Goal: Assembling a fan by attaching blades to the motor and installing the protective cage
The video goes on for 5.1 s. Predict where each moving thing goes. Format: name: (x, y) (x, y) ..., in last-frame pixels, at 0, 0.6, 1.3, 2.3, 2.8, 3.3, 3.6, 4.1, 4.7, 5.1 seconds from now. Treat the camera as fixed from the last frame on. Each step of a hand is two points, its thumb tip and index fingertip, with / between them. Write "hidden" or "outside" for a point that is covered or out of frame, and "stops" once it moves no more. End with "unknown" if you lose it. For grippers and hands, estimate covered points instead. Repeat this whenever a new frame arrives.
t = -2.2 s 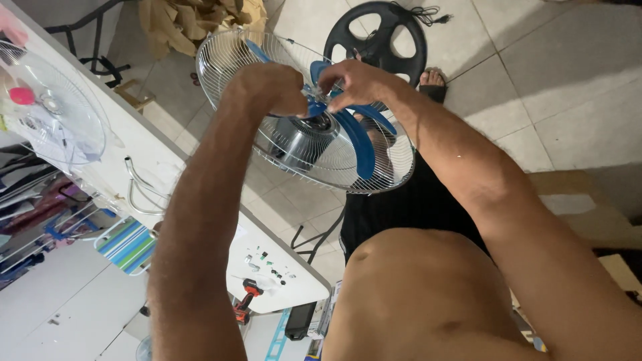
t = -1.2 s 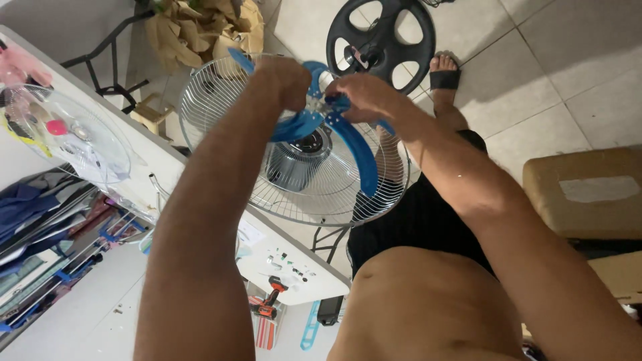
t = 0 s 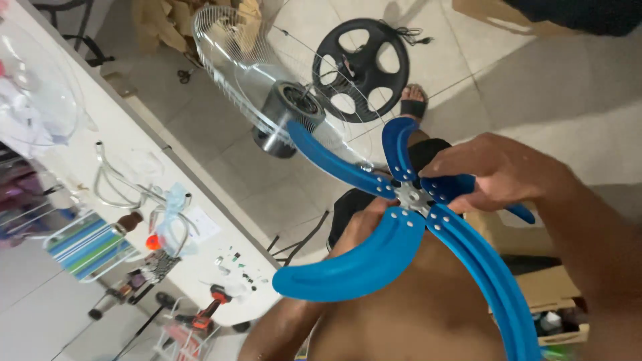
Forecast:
five-blade fan propeller, blue and silver: (411, 198) (354, 307) (246, 309) (186, 349) (179, 359) outside (176, 360) (175, 353) outside outside
left hand: (404, 226)/(403, 208) (338, 360)/(347, 341) (249, 320)/(257, 310) (193, 343)/(200, 339) (179, 359)/outside (178, 359)/outside (181, 354)/outside (186, 355)/outside outside outside
right hand: (451, 211)/(421, 176) (398, 312)/(386, 286) (215, 285)/(221, 275) outside/(183, 348) (173, 353)/(174, 348) (166, 318)/(155, 326) (160, 307)/(157, 304) (160, 345)/(161, 345) outside outside

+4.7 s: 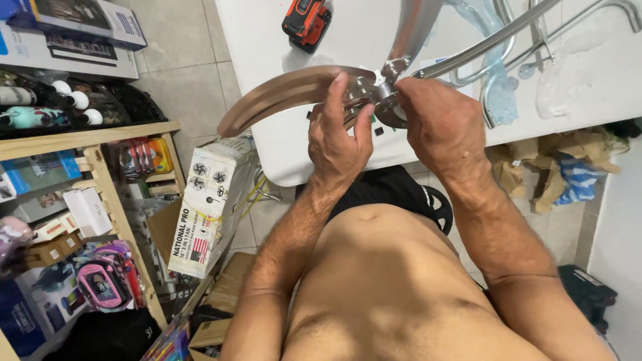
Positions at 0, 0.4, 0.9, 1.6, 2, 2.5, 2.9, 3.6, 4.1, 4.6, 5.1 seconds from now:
five-blade fan propeller, blue and silver: (384, 90) (387, 91) (389, 93) (392, 101) (393, 87) (388, 78) (389, 78) (390, 79) (394, 112) (419, 72) (408, 90)
left hand: (373, 107)/(340, 76) (376, 105)/(350, 79) (372, 110)/(330, 83) (375, 114)/(324, 87) (377, 106)/(323, 66) (369, 108)/(323, 54) (369, 107)/(325, 53) (362, 106)/(319, 55) (365, 122)/(329, 108) (420, 85)/(418, 94) (413, 107)/(412, 104)
right hand: (403, 89)/(394, 91) (407, 89)/(396, 91) (403, 94)/(404, 87) (397, 119)/(399, 106) (396, 113)/(413, 89) (415, 103)/(433, 77) (416, 101)/(431, 79) (410, 103)/(423, 80) (405, 129)/(419, 114) (396, 102)/(395, 96) (364, 129)/(360, 128)

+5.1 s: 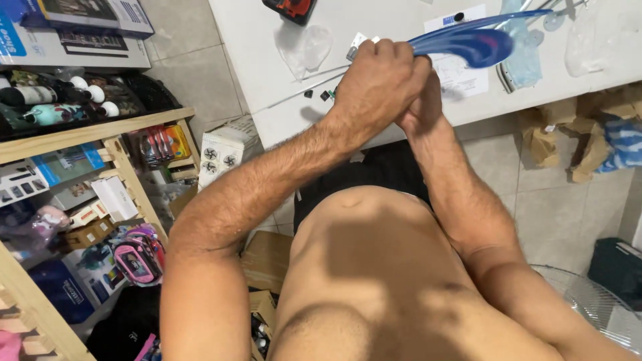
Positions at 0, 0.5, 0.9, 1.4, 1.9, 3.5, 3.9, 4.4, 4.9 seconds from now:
five-blade fan propeller, blue and silver: (401, 52) (363, 99) (348, 99) (297, 107) (303, 116) (387, 111) (374, 136) (376, 141) (368, 152)
light blue plastic wrap: (522, 55) (522, 55) (522, 55) (522, 55) (552, 11) hidden outside stops
clear plastic bag: (594, 45) (594, 45) (594, 45) (594, 45) (594, 45) hidden outside hidden hidden
curved chrome tube with black tip: (523, 2) (523, 2) (523, 2) (523, 2) (523, 2) (523, 2) (523, 2) (542, 1) (557, 4)
left hand: (406, 72)/(406, 67) (369, 117)/(368, 116) (344, 113)/(354, 107) (272, 118)/(278, 103) (280, 136)/(286, 117) (379, 129)/(370, 118) (366, 157)/(358, 147) (369, 160)/(360, 152) (362, 174)/(352, 167)
right hand: (356, 100)/(353, 99) (337, 115)/(334, 116) (381, 103)/(382, 98) (452, 86)/(462, 68) (561, 36)/(558, 35) unknown

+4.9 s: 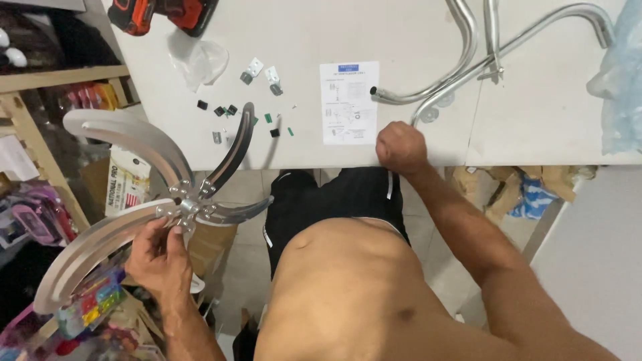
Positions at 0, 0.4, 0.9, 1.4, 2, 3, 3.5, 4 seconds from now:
five-blade fan propeller, blue and silver: (188, 206) (187, 211) (171, 213) (148, 180) (138, 182) (86, 198) (130, 183) (142, 178)
white instruction sheet: (349, 103) (318, 96) (333, 86) stops
small silver screw: hidden hidden (294, 105) hidden hidden (286, 117) (240, 133) (130, 173)
left hand: (171, 228)/(164, 220) (174, 229)/(163, 224) (157, 232)/(146, 224) (136, 194)/(130, 183) (121, 196)/(115, 192) (80, 214)/(58, 211) (121, 197)/(107, 192) (132, 193)/(122, 188)
right hand: (388, 136)/(383, 138) (347, 141)/(339, 131) (314, 123)/(311, 116) (311, 106)/(303, 101) (300, 102)/(304, 98) (293, 112)/(291, 107) (247, 133)/(243, 129) (132, 172)/(131, 169)

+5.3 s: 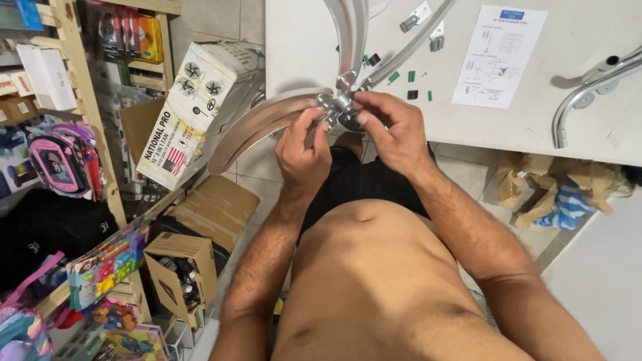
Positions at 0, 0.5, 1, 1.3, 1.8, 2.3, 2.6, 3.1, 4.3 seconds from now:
five-blade fan propeller, blue and silver: (342, 102) (360, 100) (381, 92) (373, 93) (307, 91) (275, 126) (273, 129) (274, 127) (281, 125)
small silver screw: hidden hidden hidden hidden hidden hidden hidden (409, 60) (466, 63)
left hand: (323, 117)/(323, 108) (367, 120)/(364, 122) (395, 116)/(391, 116) (384, 116)/(380, 119) (280, 111)/(292, 91) (253, 144)/(253, 128) (255, 149)/(255, 133) (254, 146)/(254, 130) (262, 144)/(262, 127)
right hand: (360, 113)/(355, 95) (353, 99)/(351, 98) (377, 93)/(378, 91) (376, 92)/(380, 89) (457, 87)/(455, 85) (408, 72)/(401, 73) (396, 67)/(397, 66) (413, 64)/(409, 63) (464, 65)/(466, 57)

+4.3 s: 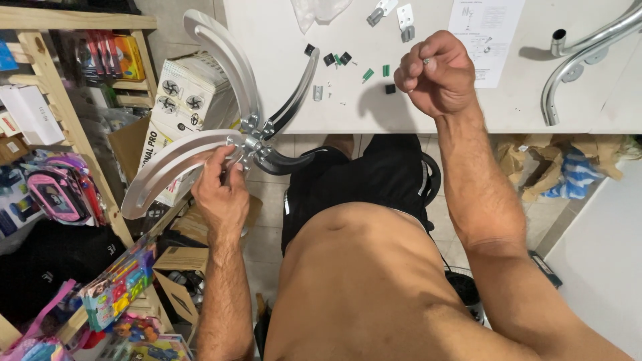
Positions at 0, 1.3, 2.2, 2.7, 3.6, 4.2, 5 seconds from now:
small silver screw: (426, 62) (454, 53) (447, 53) (428, 61) (372, 93) (369, 98) hidden
right hand: (425, 64)/(425, 56) (454, 55)/(446, 57) (447, 54)/(439, 62) (427, 64)/(428, 59) (372, 102)/(370, 94) (390, 114)/(394, 94) (348, 106)/(347, 103)

